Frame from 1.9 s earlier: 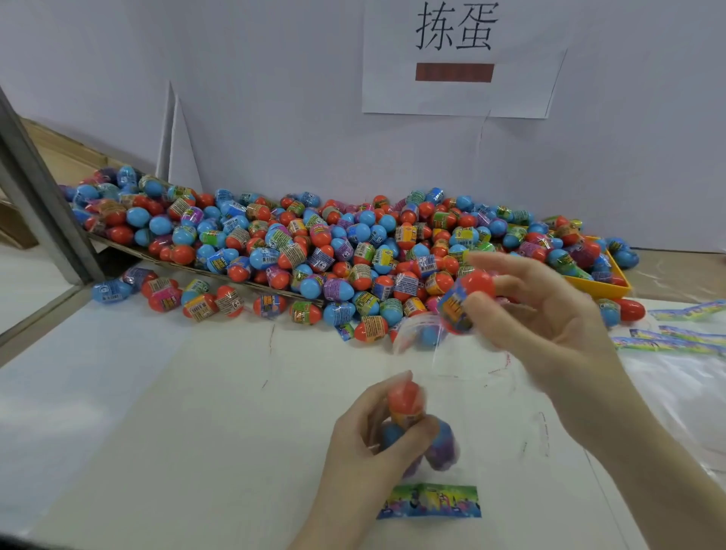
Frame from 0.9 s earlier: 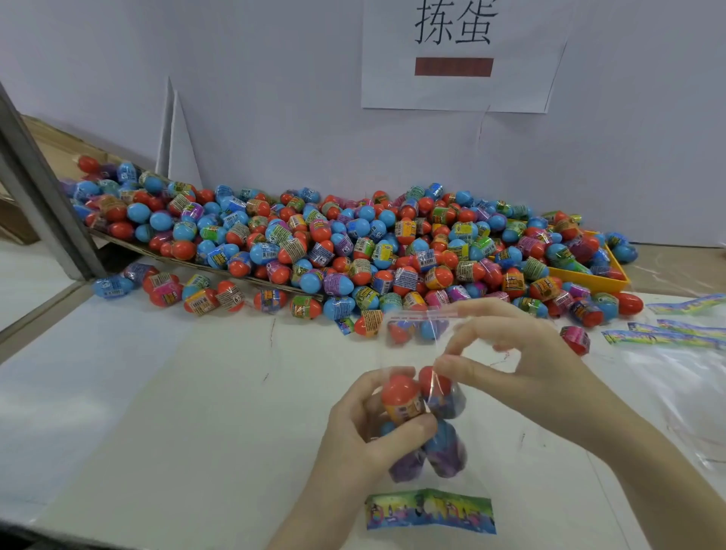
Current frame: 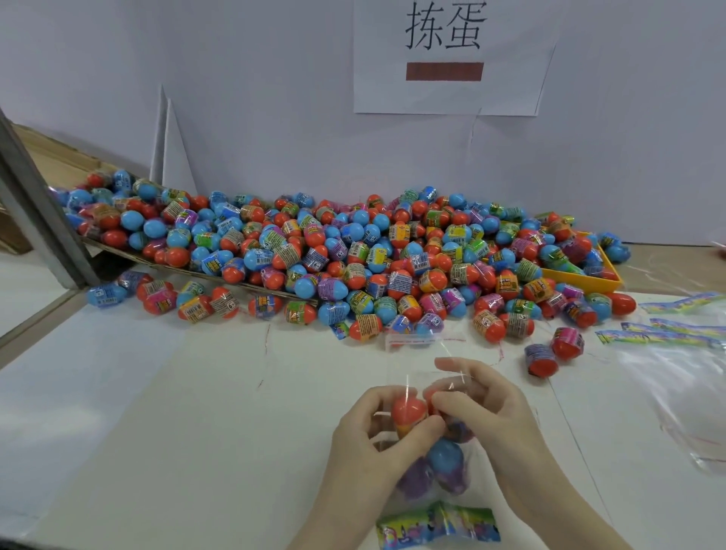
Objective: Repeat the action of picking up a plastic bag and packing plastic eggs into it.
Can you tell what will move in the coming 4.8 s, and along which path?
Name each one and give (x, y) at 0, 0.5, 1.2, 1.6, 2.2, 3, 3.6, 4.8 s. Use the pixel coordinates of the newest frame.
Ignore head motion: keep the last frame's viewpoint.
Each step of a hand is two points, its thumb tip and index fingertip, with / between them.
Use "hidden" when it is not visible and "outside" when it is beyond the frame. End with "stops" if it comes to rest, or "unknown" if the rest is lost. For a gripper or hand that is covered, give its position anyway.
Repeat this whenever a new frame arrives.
clear plastic bag with colorful header and eggs: (431, 440) (424, 432) (432, 439) (440, 454) (431, 458) (431, 460) (430, 456) (429, 466)
red egg with dark blue wrapper: (450, 417) (441, 413) (453, 424) (467, 444) (449, 432) (447, 435) (448, 433) (448, 445)
left hand: (462, 423)/(427, 398) (431, 411)/(412, 400) (393, 376)/(424, 391) (408, 365)/(421, 363) (407, 365)/(425, 368) (413, 370)/(417, 363) (386, 365)/(407, 367) (415, 377)/(429, 379)
right hand: (426, 398)/(428, 368) (422, 395)/(425, 361) (421, 362)/(423, 305) (397, 350)/(393, 357) (414, 346)/(407, 361) (418, 340)/(426, 352) (431, 351)/(423, 332) (421, 346)/(438, 372)

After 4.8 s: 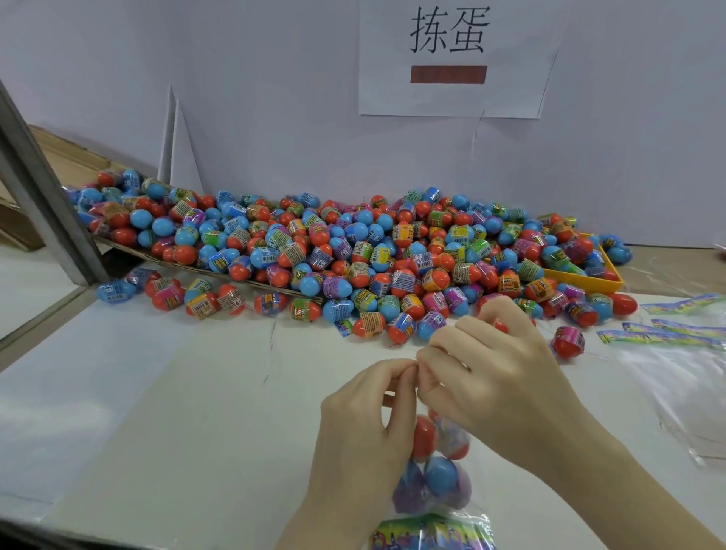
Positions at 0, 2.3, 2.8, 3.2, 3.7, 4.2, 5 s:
clear plastic bag with colorful header and eggs: (432, 457) (436, 451) (437, 442) (425, 420) (420, 417) (421, 423) (424, 425)
red egg with dark blue wrapper: (450, 437) (440, 415) (446, 411) (448, 399) (445, 400) stops
left hand: (418, 370)/(433, 373) (378, 366)/(401, 365) (380, 361)/(403, 363) (381, 337)/(403, 341) (402, 363)/(410, 358) (389, 370)/(403, 376) (431, 405)/(421, 379)
right hand: (424, 341)/(440, 367) (579, 303)/(578, 266) (680, 249)/(676, 216) (441, 380)/(429, 354) (456, 361)/(448, 329) (451, 370)/(449, 332) (448, 379)/(424, 362)

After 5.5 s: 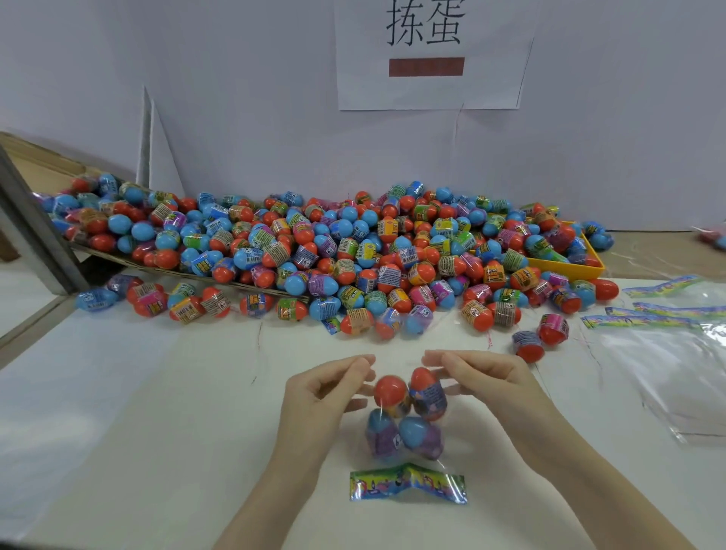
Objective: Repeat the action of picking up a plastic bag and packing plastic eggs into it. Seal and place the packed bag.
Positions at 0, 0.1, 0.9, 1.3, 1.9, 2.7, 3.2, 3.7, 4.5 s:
clear plastic bag with colorful header and eggs: (405, 416) (407, 418) (412, 459) (407, 464) (413, 459) (405, 452) (417, 442) outside outside
red egg with dark blue wrapper: (428, 394) (429, 396) (432, 422) (431, 430) (431, 424) (429, 416) (439, 404) hidden hidden
left hand: (366, 365)/(380, 359) (364, 368)/(378, 361) (360, 406)/(372, 387) (355, 413)/(370, 405) (377, 426)/(372, 396) (405, 430)/(408, 416) (384, 386)/(412, 402) (352, 340)/(360, 342) (367, 369)/(367, 355)
right hand: (441, 361)/(419, 360) (445, 366)/(424, 366) (456, 403)/(457, 401) (460, 408)/(449, 406) (461, 392)/(447, 400) (446, 430)/(404, 393) (428, 437)/(411, 435) (513, 282)/(530, 268) (656, 377)/(675, 391)

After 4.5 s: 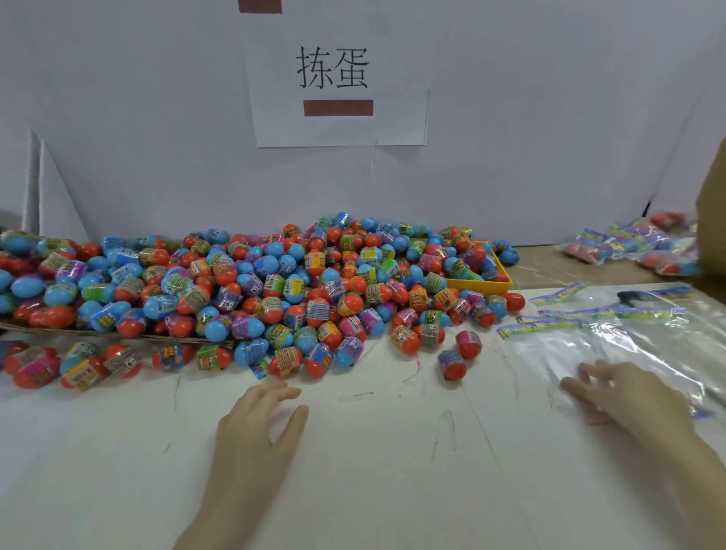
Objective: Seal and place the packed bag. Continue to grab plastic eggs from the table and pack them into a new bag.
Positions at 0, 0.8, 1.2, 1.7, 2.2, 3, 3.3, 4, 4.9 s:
clear plastic bag with colorful header: hidden (616, 341) (497, 393) (349, 455) (315, 446) (311, 353) (328, 361) (329, 433) (274, 469)
clear plastic bag with colorful header: hidden (618, 344) (502, 393) (367, 452) (386, 416) (426, 471) stops
left hand: (300, 411)/(300, 396) (329, 392)/(315, 383) (516, 414)/(523, 288) (384, 383)/(365, 403) (334, 379)/(324, 380) (310, 370)/(310, 360) (328, 393)/(316, 371) (331, 423)/(342, 419) (301, 472)/(288, 462)
right hand: (562, 378)/(578, 388) (601, 325)/(602, 329) (465, 364)/(469, 384) (412, 372)/(395, 368) (429, 352)/(423, 359) (354, 347)/(366, 267) (314, 371)/(317, 324) (333, 402)/(338, 407) (311, 311)/(308, 308)

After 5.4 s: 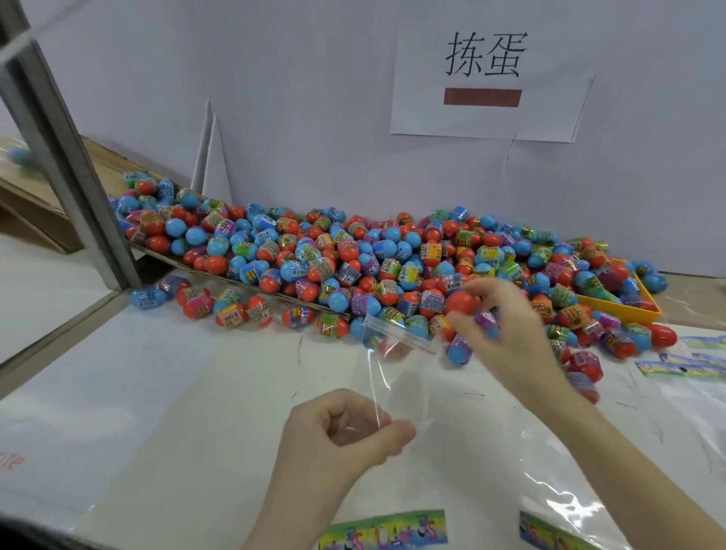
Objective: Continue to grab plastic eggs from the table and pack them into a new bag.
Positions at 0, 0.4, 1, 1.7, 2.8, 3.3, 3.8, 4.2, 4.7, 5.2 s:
clear plastic bag with colorful header: (388, 437) (426, 430) (445, 446) (446, 461) (454, 483) (445, 487) (459, 472) (446, 470) (436, 467) (432, 465)
red egg with blue and orange wrapper: (465, 308) (502, 341) (522, 354) (504, 387) (439, 460) (470, 474) (491, 474) (471, 486) (455, 495) (455, 490)
blue egg with purple wrapper: (459, 350) (459, 350) (459, 350) (459, 350) (459, 350) (459, 350) (459, 350) (459, 350) (461, 346) (502, 355)
left hand: (430, 434)/(401, 431) (457, 429)/(436, 448) (469, 454)/(469, 408) (486, 481)/(490, 413) (494, 497)/(480, 455) (487, 478)/(476, 430) (445, 418)/(448, 400) (461, 437)/(446, 399) (433, 424)/(444, 428) (436, 420)/(438, 418)
right hand: (444, 308)/(452, 283) (517, 490)/(440, 358) (555, 392)/(497, 328) (507, 459)/(475, 376) (440, 495)/(438, 443) (457, 406)/(462, 418) (466, 494)/(445, 396) (443, 423)/(452, 422) (458, 360)/(445, 327) (482, 394)/(481, 339)

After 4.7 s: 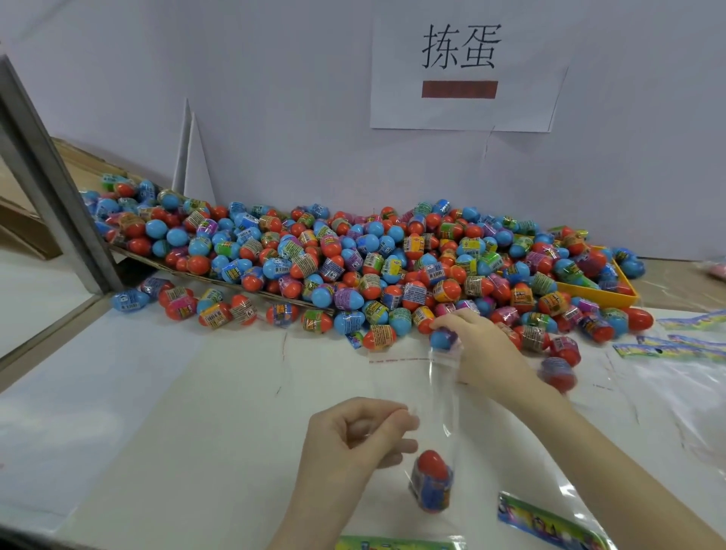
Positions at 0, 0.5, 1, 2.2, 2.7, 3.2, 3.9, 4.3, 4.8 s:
clear plastic bag with colorful header: (414, 454) (410, 452) (426, 462) (427, 467) (432, 463) (429, 466) (423, 457) stops
red egg with blue and orange wrapper: (431, 480) (431, 475) (445, 484) (445, 482) (449, 484) (450, 496) (444, 478) (446, 477) (450, 479)
blue egg with purple wrapper: (444, 337) (470, 341) (458, 372) (445, 398) (425, 419) (418, 433) (410, 468) stops
red egg with pale blue-purple wrapper: (557, 374) (557, 374) (557, 374) (557, 374) (557, 374) (557, 374) (557, 366) (561, 364) (554, 333)
left hand: (411, 412)/(421, 416) (414, 408)/(415, 406) (437, 418)/(449, 419) (448, 425)/(450, 402) (461, 430)/(456, 405) (459, 429)/(451, 408) (435, 426)/(431, 400) (434, 426)/(429, 394) (440, 429)/(434, 398)
right hand: (441, 350)/(428, 318) (450, 379)/(450, 326) (434, 422)/(418, 347) (446, 384)/(411, 358) (430, 405)/(412, 388) (410, 491)/(411, 388) (524, 368)/(550, 358) (535, 371)/(552, 366) (524, 319)/(543, 320)

